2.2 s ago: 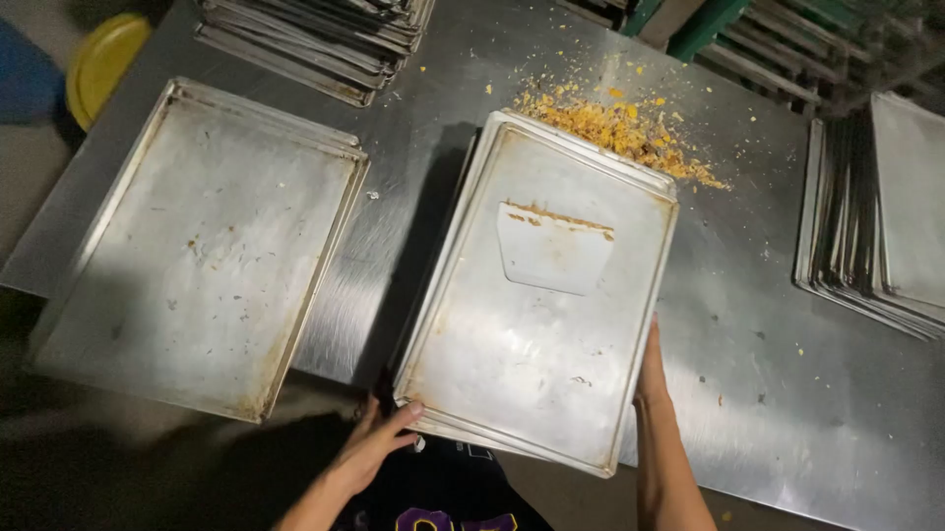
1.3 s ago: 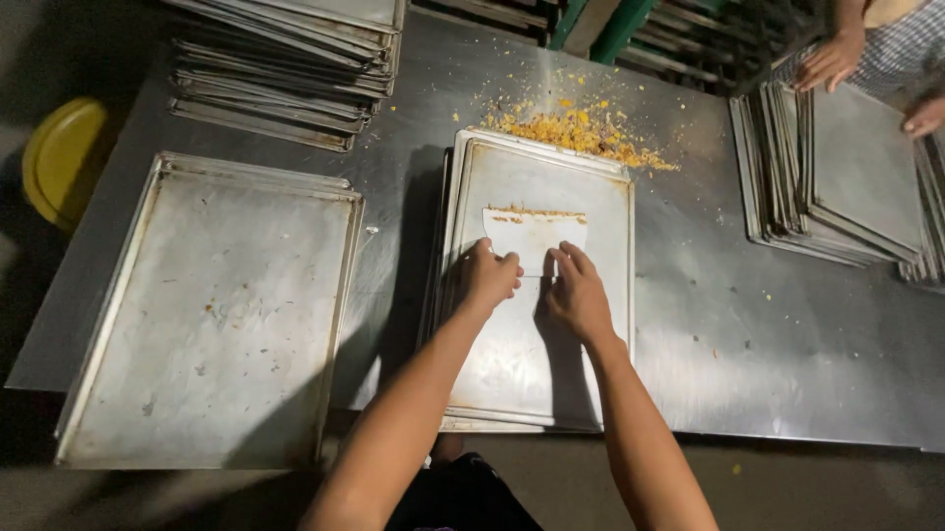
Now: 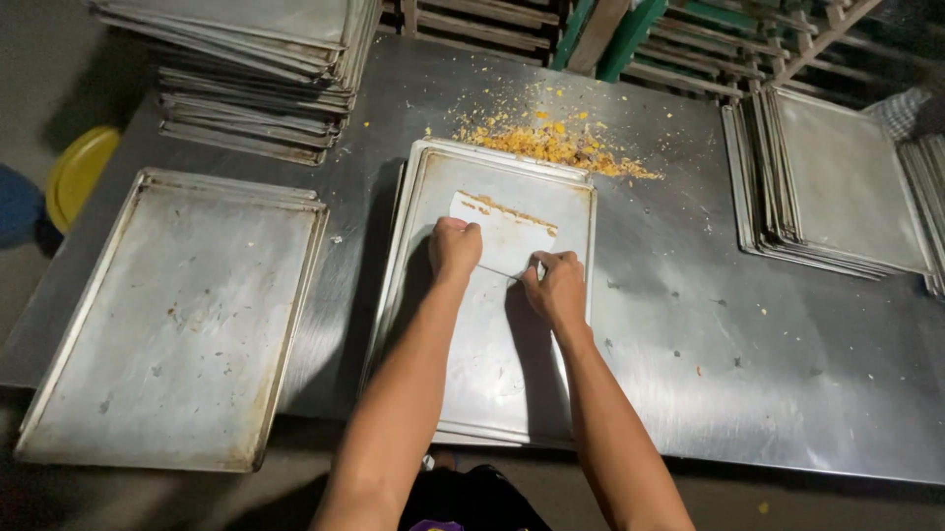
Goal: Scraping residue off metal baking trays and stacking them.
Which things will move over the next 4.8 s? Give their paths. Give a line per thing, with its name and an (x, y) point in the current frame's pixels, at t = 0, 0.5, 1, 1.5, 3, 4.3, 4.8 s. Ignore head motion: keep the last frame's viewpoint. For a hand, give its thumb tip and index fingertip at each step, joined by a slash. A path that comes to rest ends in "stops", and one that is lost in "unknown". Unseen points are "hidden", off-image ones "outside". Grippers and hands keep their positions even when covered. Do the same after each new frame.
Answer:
white plastic scraper: (503, 236) (496, 231) (492, 256) (483, 410) (516, 426) (727, 237) (671, 221)
metal baking tray: (484, 288) (484, 288) (484, 288) (475, 278) (456, 259) (432, 178) (398, 173)
left hand: (473, 226)/(462, 226) (456, 211)/(444, 219) (475, 260)/(470, 270) (381, 397)/(365, 381) (368, 390)/(357, 402) (349, 179)/(344, 196) (181, 192)/(203, 196)
right hand: (528, 270)/(536, 256) (538, 266)/(543, 259) (517, 302)/(504, 257) (509, 432)/(473, 396) (535, 450)/(500, 405) (700, 244)/(728, 240) (647, 235)/(674, 218)

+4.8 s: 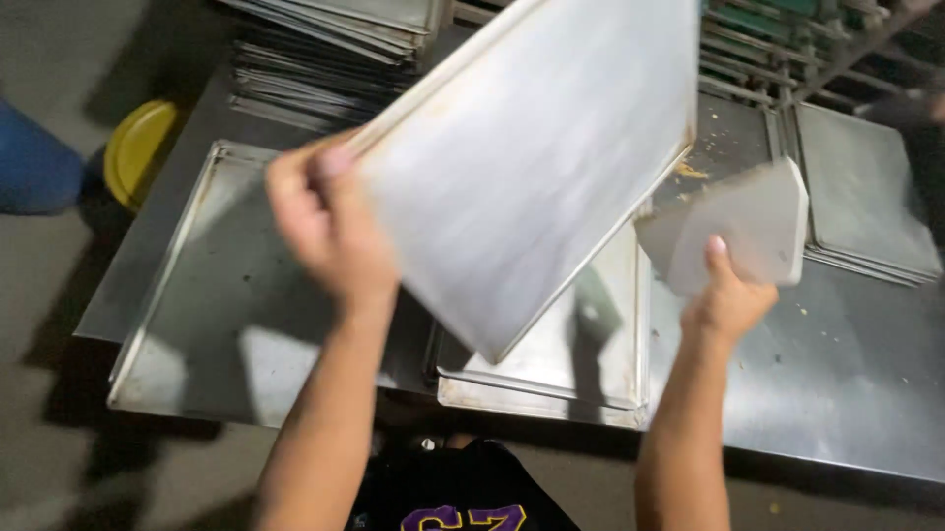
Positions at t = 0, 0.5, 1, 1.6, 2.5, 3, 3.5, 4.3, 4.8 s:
white plastic scraper: (727, 229) (740, 314) (671, 320) (670, 342) (499, 383) (506, 187) (547, 215) (549, 218) (666, 192)
metal baking tray: (532, 155) (252, 388) (258, 279) (247, 268) (201, 239) stops
metal baking tray: (583, 332) (583, 332) (583, 332) (583, 332) (524, 248) (516, 248) (513, 255) (529, 253) (499, 245)
left hand: (333, 154)/(341, 161) (63, 524)/(107, 491) (112, 369)/(117, 391) (175, 376)/(186, 401) (434, 370)/(430, 334) (425, 366)/(420, 329) (422, 368)/(417, 332) (419, 372)/(415, 341) (376, 302)/(369, 303)
right hand: (712, 239)/(739, 224) (729, 321)/(763, 307) (660, 334)/(687, 319) (660, 355)/(687, 342) (537, 412)/(496, 373) (528, 194)/(533, 204) (566, 230)/(563, 212) (571, 220)/(564, 219) (657, 213)/(668, 200)

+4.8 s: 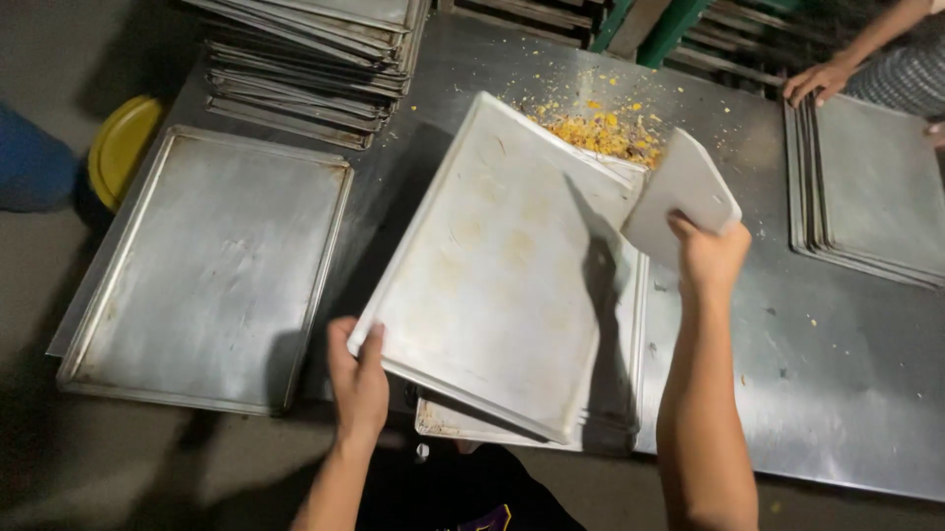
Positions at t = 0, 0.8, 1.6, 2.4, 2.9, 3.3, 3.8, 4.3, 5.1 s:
white plastic scraper: (679, 196) (698, 290) (670, 346) (522, 388) (496, 255) (539, 97) (580, 265) (578, 382) (580, 132)
metal baking tray: (499, 265) (396, 254) (228, 311) (198, 266) stops
metal baking tray: hidden (595, 303) (595, 303) (542, 254) (546, 248) (538, 252) (544, 247) (547, 248) (533, 249)
left hand: (377, 327)/(370, 327) (210, 293)/(204, 303) (91, 424)/(105, 433) (440, 374)/(429, 344) (451, 373)/(434, 360) (445, 363)/(429, 351) (450, 367)/(432, 357) (446, 378)/(432, 367) (427, 355)/(417, 350)
right hand: (670, 219)/(682, 204) (683, 302)/(720, 284) (662, 362)/(687, 343) (553, 405)/(522, 383) (522, 269)/(520, 274) (553, 112)/(553, 106) (606, 287)/(594, 264) (600, 406)/(577, 373) (598, 141)/(587, 127)

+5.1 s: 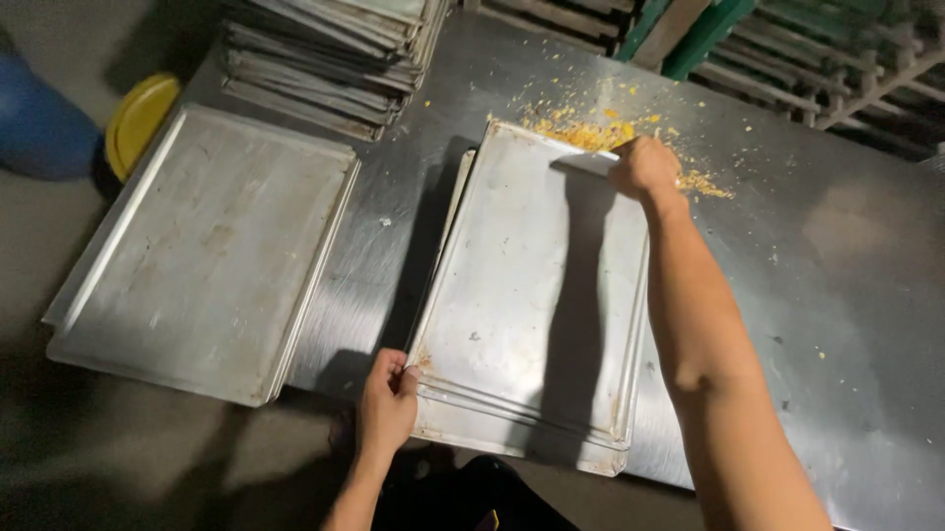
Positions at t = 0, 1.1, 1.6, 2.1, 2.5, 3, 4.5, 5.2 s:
white plastic scraper: (605, 158) (608, 266) (706, 202) (780, 389) (649, 358) (525, 390) (568, 232) (564, 357)
metal baking tray: (539, 273) (553, 246) (345, 295) (268, 264) (247, 255) (214, 247) stops
metal baking tray: hidden (561, 310) (561, 310) (561, 310) (561, 310) (561, 310) (543, 271) (550, 270)
left hand: (420, 367)/(410, 360) (446, 351)/(396, 355) outside/(29, 438) unknown
right hand: (623, 168)/(613, 153) (603, 272)/(613, 264) (694, 220)/(707, 211) (767, 394)/(800, 386) (647, 373)/(659, 364) (560, 424)/(527, 380) (590, 252)/(584, 231) (596, 370)/(583, 353)

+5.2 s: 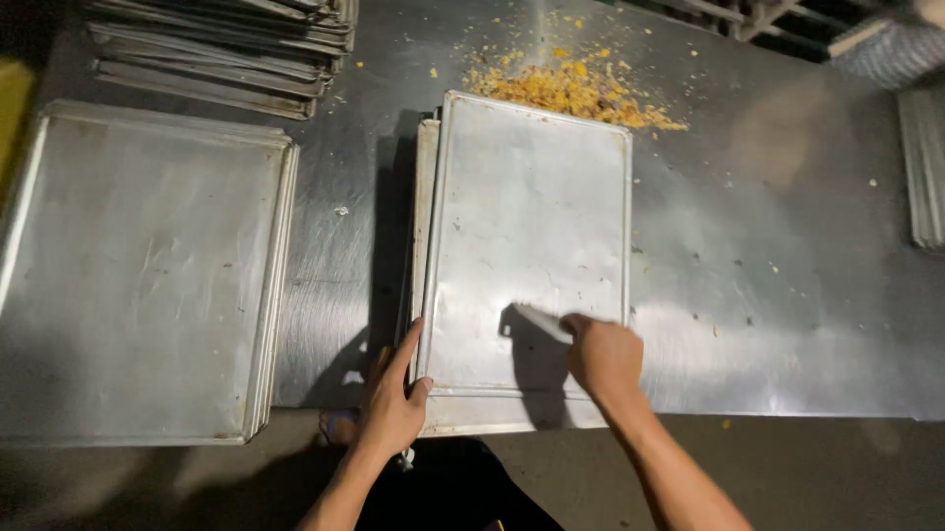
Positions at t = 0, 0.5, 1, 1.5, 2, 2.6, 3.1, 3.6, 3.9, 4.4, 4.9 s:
white plastic scraper: (546, 323) (568, 107) (556, 266) (554, 347) (546, 93) (631, 296) (765, 260) (713, 279) (752, 365) (651, 351) (521, 390)
metal baking tray: (529, 243) (527, 247) (532, 243) (532, 244) (519, 249) (541, 255) (601, 206) (333, 210) (165, 320) (191, 266) (154, 273)
left hand: (429, 378)/(418, 318) (425, 379)/(413, 315) (429, 373)/(420, 308) (428, 376)/(416, 308) (418, 373)/(407, 307) (449, 284)/(427, 280) (545, 230)/(522, 231) (200, 270)/(168, 265) (31, 402)/(22, 403) (61, 317)/(52, 312) (430, 390)/(421, 352)
right hand: (580, 330)/(564, 315) (600, 107)/(589, 92) (583, 277)/(570, 252) (579, 355)/(566, 338) (549, 103)/(538, 91) (652, 296)/(661, 276) (731, 267)/(751, 251) (710, 289)/(736, 272) (749, 365)/(775, 361) (655, 366)/(666, 357) (570, 413)/(532, 379)

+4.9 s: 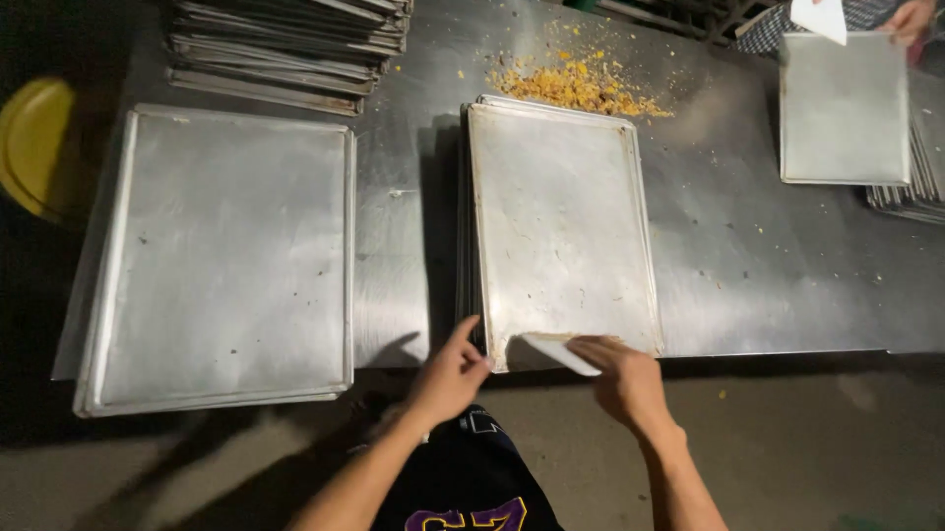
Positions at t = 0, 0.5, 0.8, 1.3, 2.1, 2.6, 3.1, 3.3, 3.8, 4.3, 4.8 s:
white plastic scraper: (564, 351) (523, 303) (525, 109) (540, 152) (574, 257) (567, 114) (593, 283) (567, 345) (567, 110) (715, 165) (665, 124)
metal baking tray: (564, 236) (561, 237) (560, 238) (554, 241) (559, 232) (561, 240) (566, 235) (563, 235) (565, 243) (510, 213) (674, 83)
left hand: (483, 357)/(470, 324) (485, 370)/(473, 318) (481, 367)/(467, 316) (477, 361)/(463, 312) (480, 368)/(463, 318) (478, 365)/(463, 315) (485, 360)/(468, 334) (484, 364)/(468, 344) (478, 365)/(465, 349) (378, 265)/(376, 273) (632, 217)/(600, 227)
right hand: (610, 368)/(574, 340) (557, 306)/(533, 295) (529, 119)/(538, 127) (557, 163)/(551, 147) (603, 262)/(587, 250) (596, 114)/(585, 110) (622, 294)/(598, 268) (603, 361)/(565, 330) (590, 110)/(582, 104) (707, 175)/(719, 164) (665, 143)/(674, 133)

